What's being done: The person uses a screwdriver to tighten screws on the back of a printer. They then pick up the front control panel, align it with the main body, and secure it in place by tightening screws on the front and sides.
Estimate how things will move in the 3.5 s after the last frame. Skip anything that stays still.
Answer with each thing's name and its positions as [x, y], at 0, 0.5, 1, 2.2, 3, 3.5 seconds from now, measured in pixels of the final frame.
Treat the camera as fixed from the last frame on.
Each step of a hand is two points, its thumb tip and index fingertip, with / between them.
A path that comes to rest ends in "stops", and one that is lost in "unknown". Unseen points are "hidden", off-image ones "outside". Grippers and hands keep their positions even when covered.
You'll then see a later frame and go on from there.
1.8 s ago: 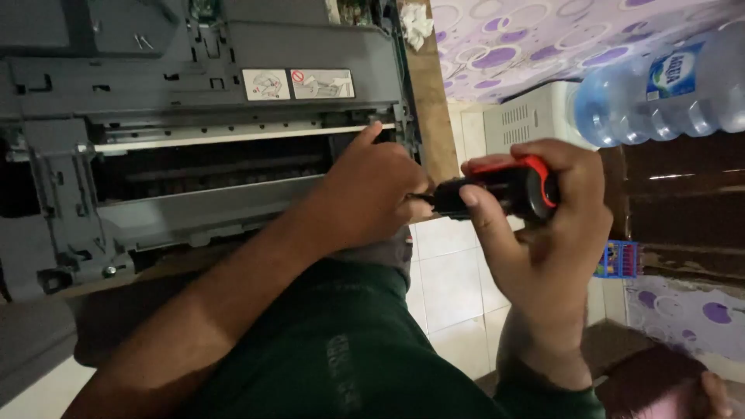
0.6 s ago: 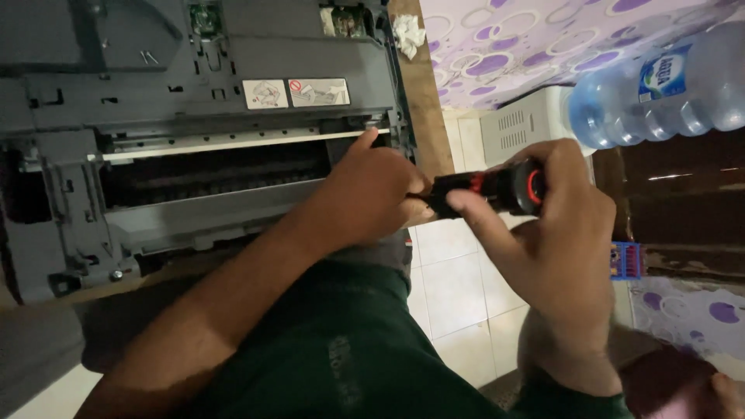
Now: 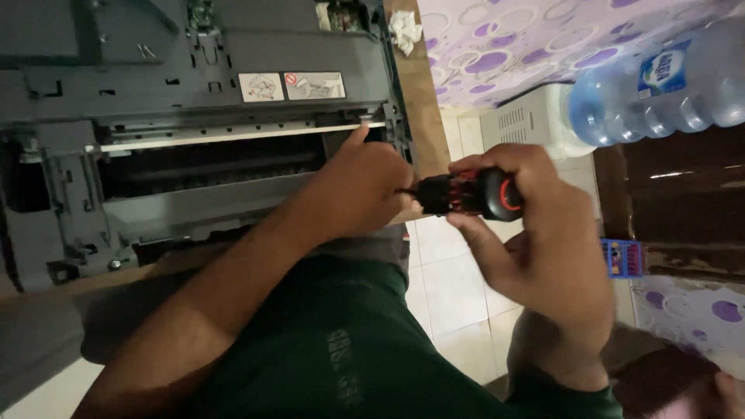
black and red multi-bit screwdriver: [467, 193] [552, 147] [548, 145] [482, 189] [474, 175] [456, 137]
dark grey printer body: [204, 99] [204, 99] [202, 122] [216, 156] [228, 165] [198, 162]
left hand: [418, 205]/[391, 207] [456, 210]/[444, 210] outside outside outside outside
right hand: [450, 216]/[477, 168] [524, 188]/[631, 71] [578, 130]/[563, 126] [485, 202]/[459, 172] [462, 197]/[458, 168] [446, 156]/[442, 121]

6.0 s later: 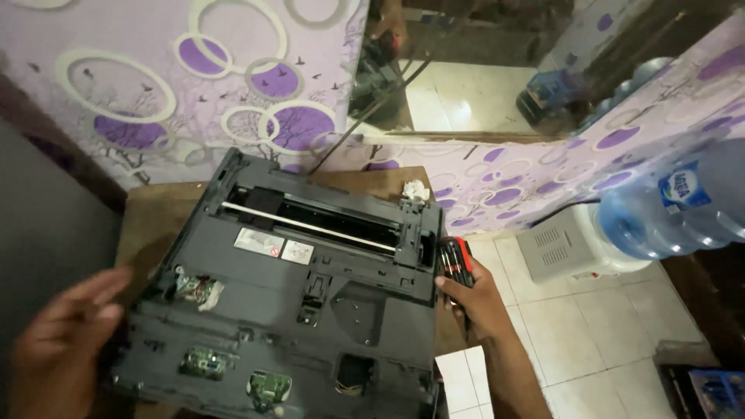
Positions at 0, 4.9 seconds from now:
black and red multi-bit screwdriver: [456, 268] [520, 342]
dark grey printer body: [291, 291] [269, 281]
right hand: [436, 278]/[444, 274] [470, 347]/[491, 299]

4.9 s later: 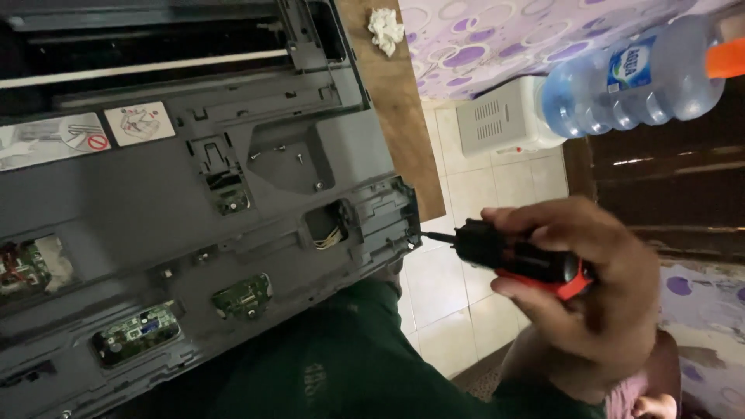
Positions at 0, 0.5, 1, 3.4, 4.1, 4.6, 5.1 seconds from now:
black and red multi-bit screwdriver: [518, 256] [545, 260] [494, 107] [375, 84] stops
long black printer control panel: hidden hidden hidden [394, 162] [398, 172] [417, 183] [583, 84]
right hand: [496, 291]/[540, 238] [541, 289]/[595, 233] [515, 80]/[540, 49] [359, 161]/[375, 155] [392, 161]/[386, 182] [407, 185]/[415, 193] [574, 151]/[584, 112]

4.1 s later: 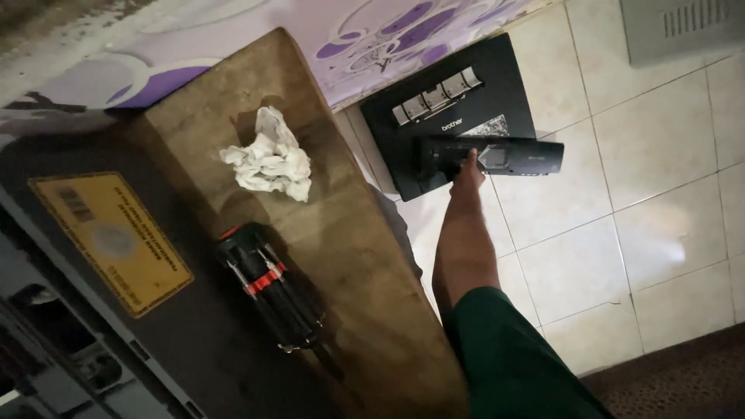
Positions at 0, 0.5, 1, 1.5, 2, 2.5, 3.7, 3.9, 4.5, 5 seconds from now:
long black printer control panel: [489, 156] [518, 173] outside outside outside outside outside outside outside outside
right hand: [475, 146]/[474, 169] [501, 180]/[517, 186] outside unknown

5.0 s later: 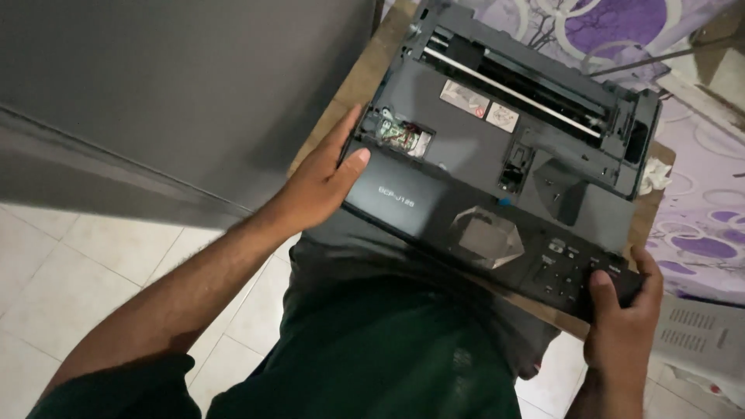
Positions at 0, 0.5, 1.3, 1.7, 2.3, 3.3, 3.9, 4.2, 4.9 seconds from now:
long black printer control panel: [480, 230] [479, 233] [453, 252] [506, 179] [510, 196] [646, 180] [733, 198] [713, 214] [683, 250]
left hand: [364, 151]/[357, 107] [413, 243]/[436, 148] [378, 264]/[409, 169] [411, 111]/[426, 43] [382, 94]/[418, 145] [398, 53]/[439, 86] [435, 103]/[458, 170] [436, 125]/[453, 117] [416, 147]/[412, 134]
right hand: [601, 276]/[635, 249] [542, 326]/[672, 255] [544, 357]/[603, 277] [661, 283]/[612, 242] [679, 285]/[612, 257] [616, 310]/[676, 285] [630, 292]/[660, 276] [634, 282]/[626, 292] [632, 318]/[621, 300]

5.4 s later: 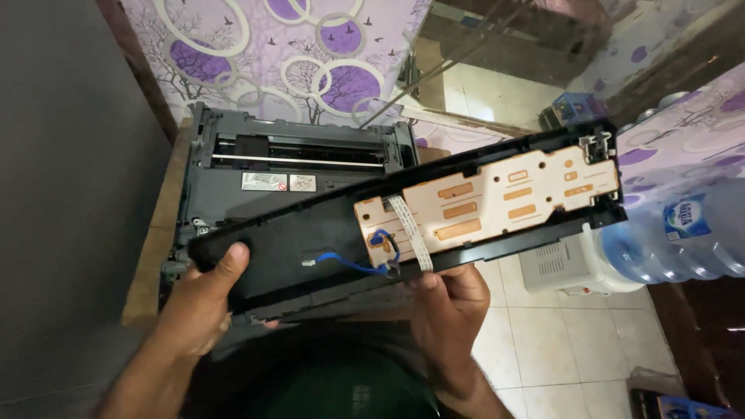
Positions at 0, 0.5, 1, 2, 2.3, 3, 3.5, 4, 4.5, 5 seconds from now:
long black printer control panel: [417, 219] [470, 236] [425, 211] [285, 264] [287, 251] [271, 247] [270, 253] [265, 248] stops
left hand: [242, 246]/[236, 295] [279, 266]/[298, 267] [295, 271]/[332, 318] [197, 328]/[190, 229] [183, 286]/[196, 232] [190, 279]/[202, 238] [206, 289]/[204, 240] [196, 288]/[204, 239] stops
right hand: [426, 273]/[426, 278] [451, 300]/[463, 304] [437, 264]/[440, 266] [438, 227]/[439, 214] [441, 217]/[436, 215] [276, 290]/[270, 283] [274, 288]/[253, 265] [276, 287]/[256, 263] [266, 278]/[244, 256] [271, 280]/[257, 263]

